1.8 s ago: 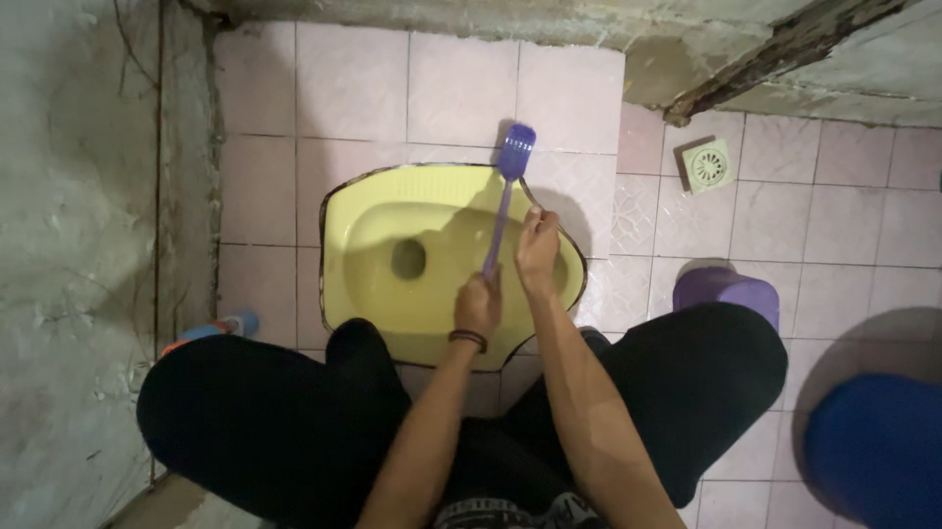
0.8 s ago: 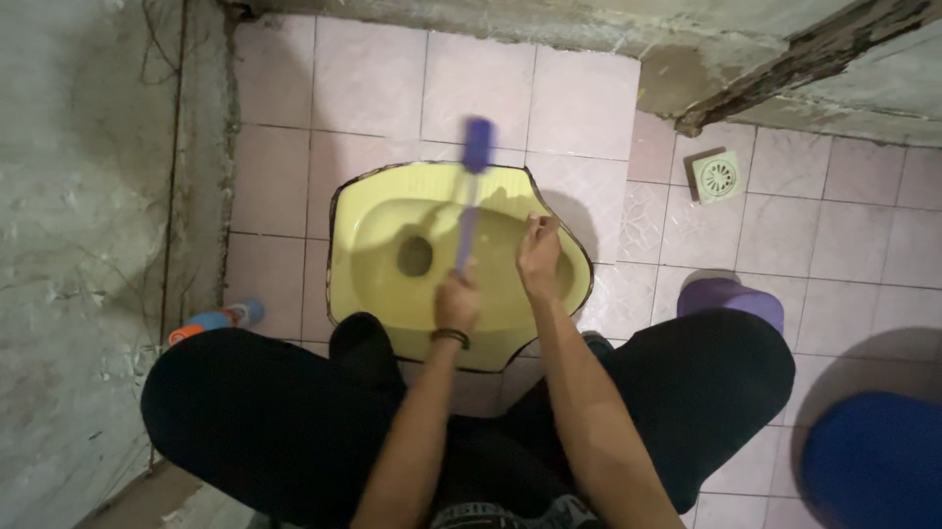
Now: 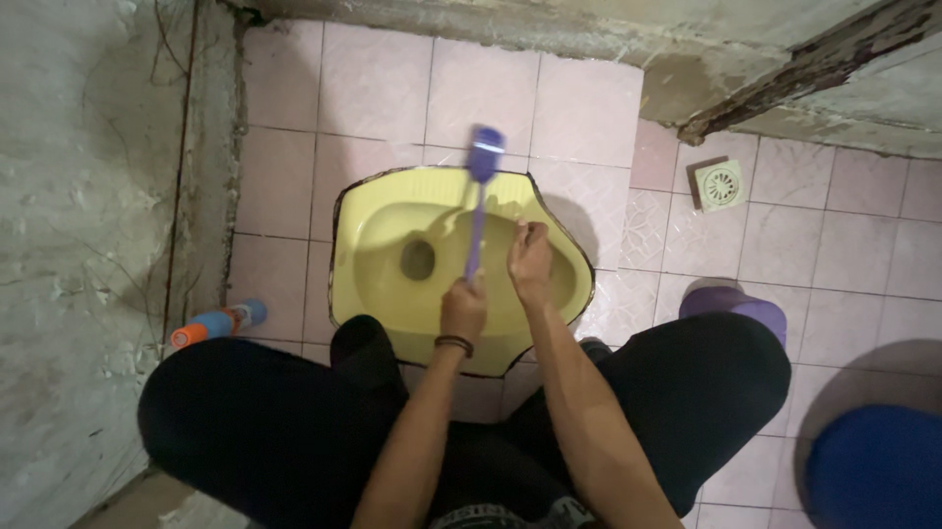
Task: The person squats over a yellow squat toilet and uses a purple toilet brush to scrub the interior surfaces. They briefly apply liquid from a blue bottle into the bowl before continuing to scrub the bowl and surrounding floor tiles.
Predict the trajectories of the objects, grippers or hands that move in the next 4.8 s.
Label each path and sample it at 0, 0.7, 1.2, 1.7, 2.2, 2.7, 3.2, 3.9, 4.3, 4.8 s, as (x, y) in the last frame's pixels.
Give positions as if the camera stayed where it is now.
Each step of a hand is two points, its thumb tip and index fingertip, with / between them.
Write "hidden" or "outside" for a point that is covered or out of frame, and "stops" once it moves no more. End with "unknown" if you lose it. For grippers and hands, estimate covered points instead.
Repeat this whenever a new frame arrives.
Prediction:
purple toilet brush: (478, 213) (417, 190) (420, 176) (394, 168) (385, 160) (330, 130) (332, 113) (415, 147) (389, 119) (375, 110)
left hand: (474, 268)/(469, 289) (437, 242)/(442, 259) (439, 223)/(441, 252) (421, 220)/(431, 249) (412, 209)/(416, 237) (363, 179)/(375, 207) (365, 162)/(378, 188) (412, 190)/(417, 216) (400, 158)/(407, 192) (382, 144)/(395, 184)
right hand: (524, 224)/(528, 228) (530, 224)/(533, 230) (530, 223)/(531, 227) (525, 222)/(529, 226) (521, 223)/(525, 224) (506, 211)/(506, 219) (498, 207)/(495, 211) (490, 204)/(488, 209) stops

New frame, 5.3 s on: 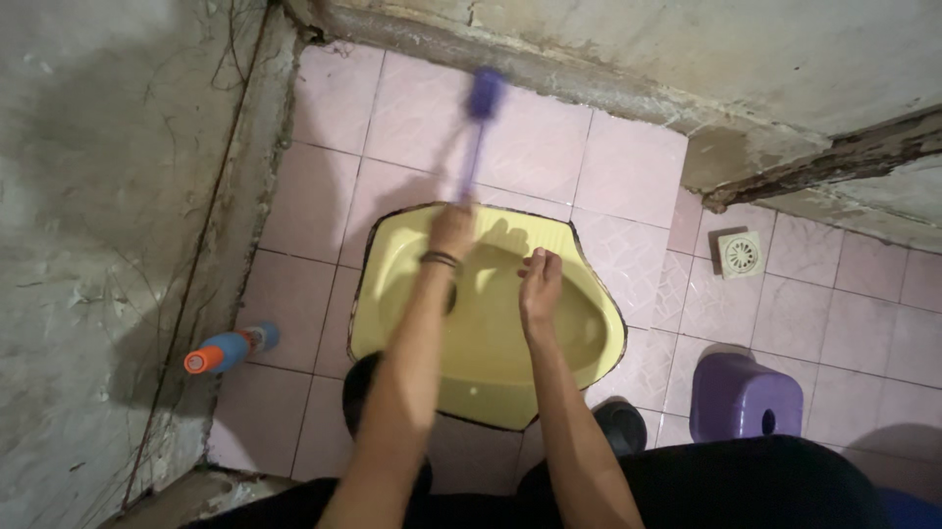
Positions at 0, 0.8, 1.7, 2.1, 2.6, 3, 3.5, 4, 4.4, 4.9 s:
purple toilet brush: (473, 157) (438, 151) (549, 187) (606, 217) (634, 200) (618, 244) (651, 291) (632, 259) (650, 223) (637, 259)
left hand: (465, 190)/(457, 210) (455, 194)/(454, 226) (533, 228)/(518, 250) (576, 245)/(553, 265) (607, 232)/(580, 246) (590, 279)/(564, 300) (568, 302)/(563, 311) (582, 268)/(584, 270) (569, 259)/(570, 262) (544, 239)/(543, 242)
right hand: (541, 252)/(535, 255) (590, 255)/(579, 256) (636, 276)/(626, 273) (663, 280)/(650, 276) (667, 286)/(654, 283) (638, 275)/(627, 275) (628, 317)/(621, 324) (605, 299)/(614, 302) (618, 261)/(625, 265) (600, 296)/(605, 304)

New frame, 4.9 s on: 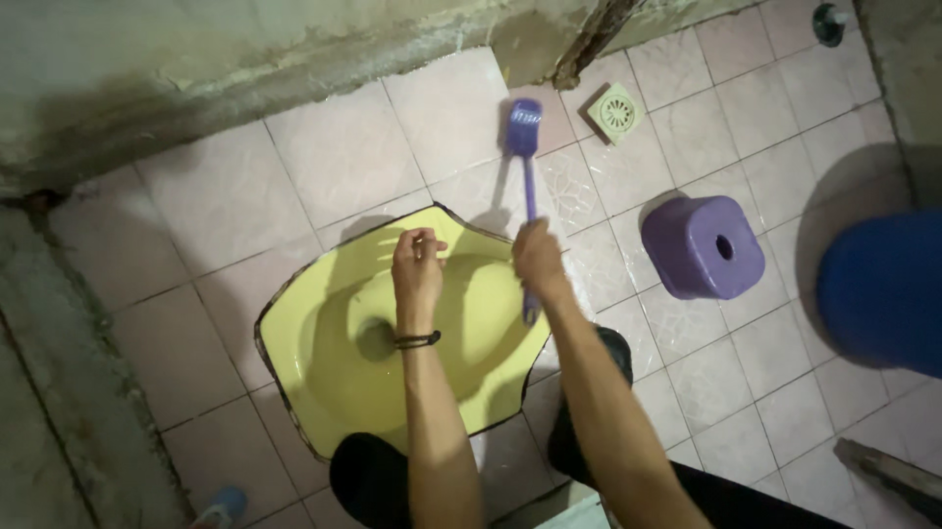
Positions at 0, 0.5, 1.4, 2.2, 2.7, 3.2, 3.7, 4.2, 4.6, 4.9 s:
purple toilet brush: (530, 188) (518, 194) (489, 187) (414, 252) (382, 268) (309, 321) (316, 348) (313, 349) (328, 357) (297, 313)
left hand: (428, 237)/(432, 237) (417, 240)/(419, 243) (397, 242)/(399, 246) (334, 265)/(342, 270) (303, 292)/(312, 295) (266, 337)/(279, 337) (262, 397)/(276, 393) (279, 409)/(289, 405) (279, 416)/(288, 411) (276, 418)/(287, 413)
right hand: (520, 242)/(530, 245) (509, 249)/(525, 240) (488, 243)/(501, 240) (446, 294)/(456, 286) (415, 307)/(429, 299) (365, 344)/(366, 335) (364, 339)/(355, 326) (361, 351)/(352, 330) (379, 344)/(367, 327) (360, 329)/(353, 313)

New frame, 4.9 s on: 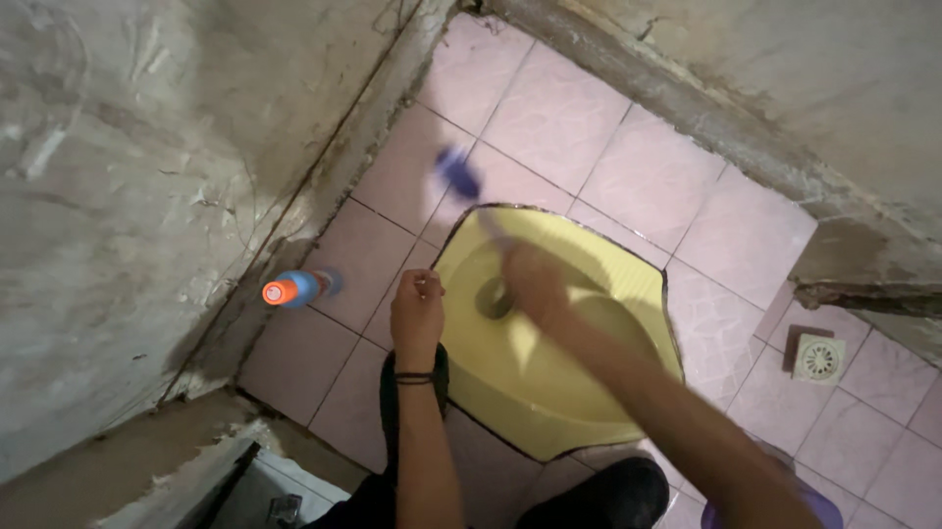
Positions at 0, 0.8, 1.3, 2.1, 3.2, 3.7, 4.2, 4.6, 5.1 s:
purple toilet brush: (492, 225) (498, 172) (496, 166) (464, 266) (493, 242) (506, 222) (546, 235) (474, 212) (473, 221)
left hand: (433, 274)/(432, 278) (436, 269)/(434, 273) (436, 266)/(435, 269) (432, 263)/(438, 267) (450, 264)/(458, 270) (497, 269)/(508, 285) (542, 301)/(541, 311) (487, 272)/(486, 305) (481, 270)/(488, 313)
right hand: (513, 281)/(520, 266) (510, 218)/(521, 222) (510, 223)/(517, 218) (480, 303)/(490, 294) (502, 289)/(513, 275) (503, 252)/(513, 260) (590, 249)/(579, 261) (616, 247)/(598, 260) (582, 262)/(569, 273)

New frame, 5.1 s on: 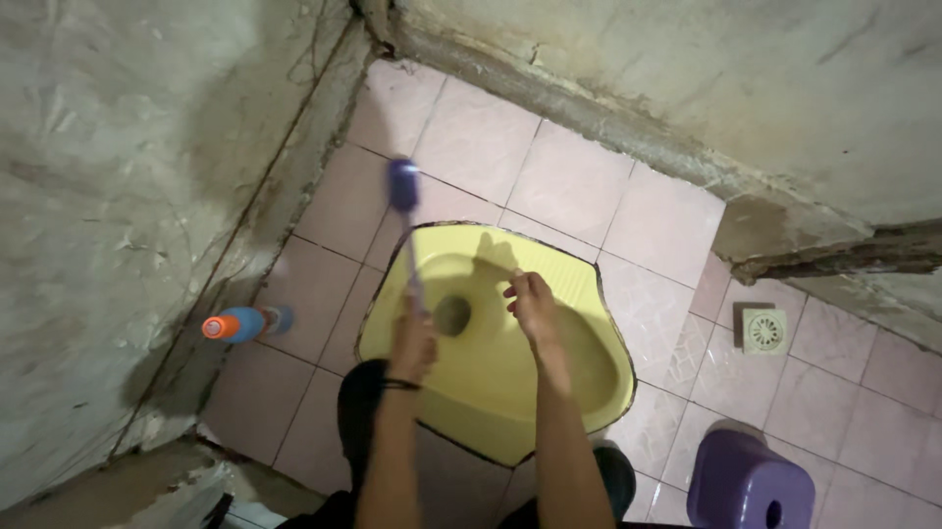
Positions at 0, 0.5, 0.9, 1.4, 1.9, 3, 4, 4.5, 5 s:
purple toilet brush: (411, 248) (439, 253) (492, 264) (402, 254) (432, 252) (484, 258) (434, 230) (400, 216) (386, 200)
left hand: (424, 293)/(438, 333) (443, 296)/(457, 333) (480, 313)/(486, 330) (422, 302)/(428, 324) (443, 298)/(444, 322) (470, 295)/(466, 309) (427, 268)/(431, 297) (403, 246)/(416, 288) (392, 229)/(405, 267)
right hand: (517, 271)/(510, 284) (516, 266)/(506, 277) (493, 282)/(489, 303) (532, 275)/(524, 287) (546, 270)/(537, 283) (547, 271)/(541, 283) (518, 261)/(516, 276) (510, 257)/(511, 272) (500, 257)/(502, 271)

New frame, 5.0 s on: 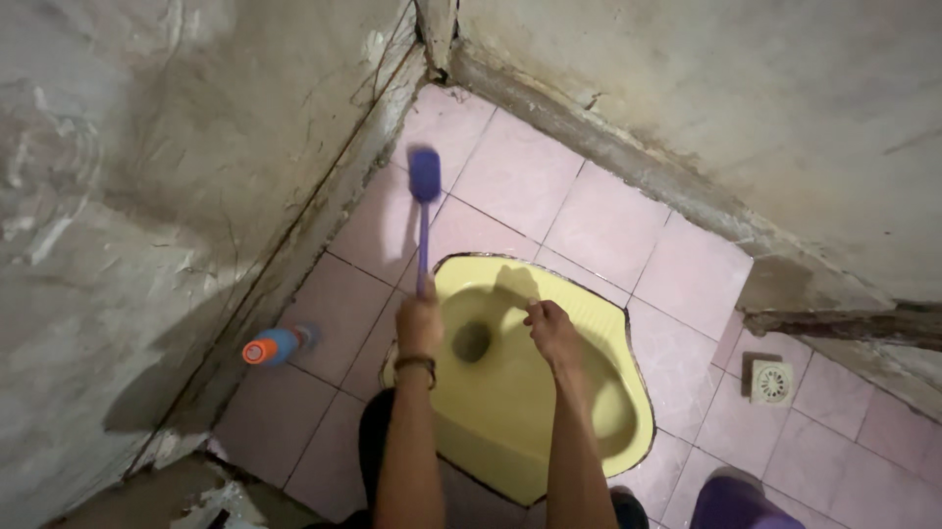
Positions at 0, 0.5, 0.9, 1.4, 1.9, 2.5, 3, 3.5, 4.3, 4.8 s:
purple toilet brush: (424, 235) (415, 226) (435, 215) (447, 217) (477, 199) (454, 178) (441, 168) (471, 177) (535, 225) (504, 231)
left hand: (428, 266)/(435, 303) (423, 262)/(426, 292) (439, 254)/(444, 284) (445, 241)/(452, 279) (464, 221)/(468, 256) (451, 202)/(450, 243) (446, 200)/(449, 242) (480, 210)/(475, 248) (519, 249)/(504, 284) (492, 267)/(482, 294)
right hand: (532, 302)/(531, 313) (523, 299)/(524, 308) (518, 298)/(517, 309) (516, 294)/(516, 305) (514, 293)/(515, 305) (513, 295)/(515, 307) (516, 288)/(518, 302) (542, 297)/(540, 308) (580, 303)/(571, 312) (566, 295)/(559, 304)

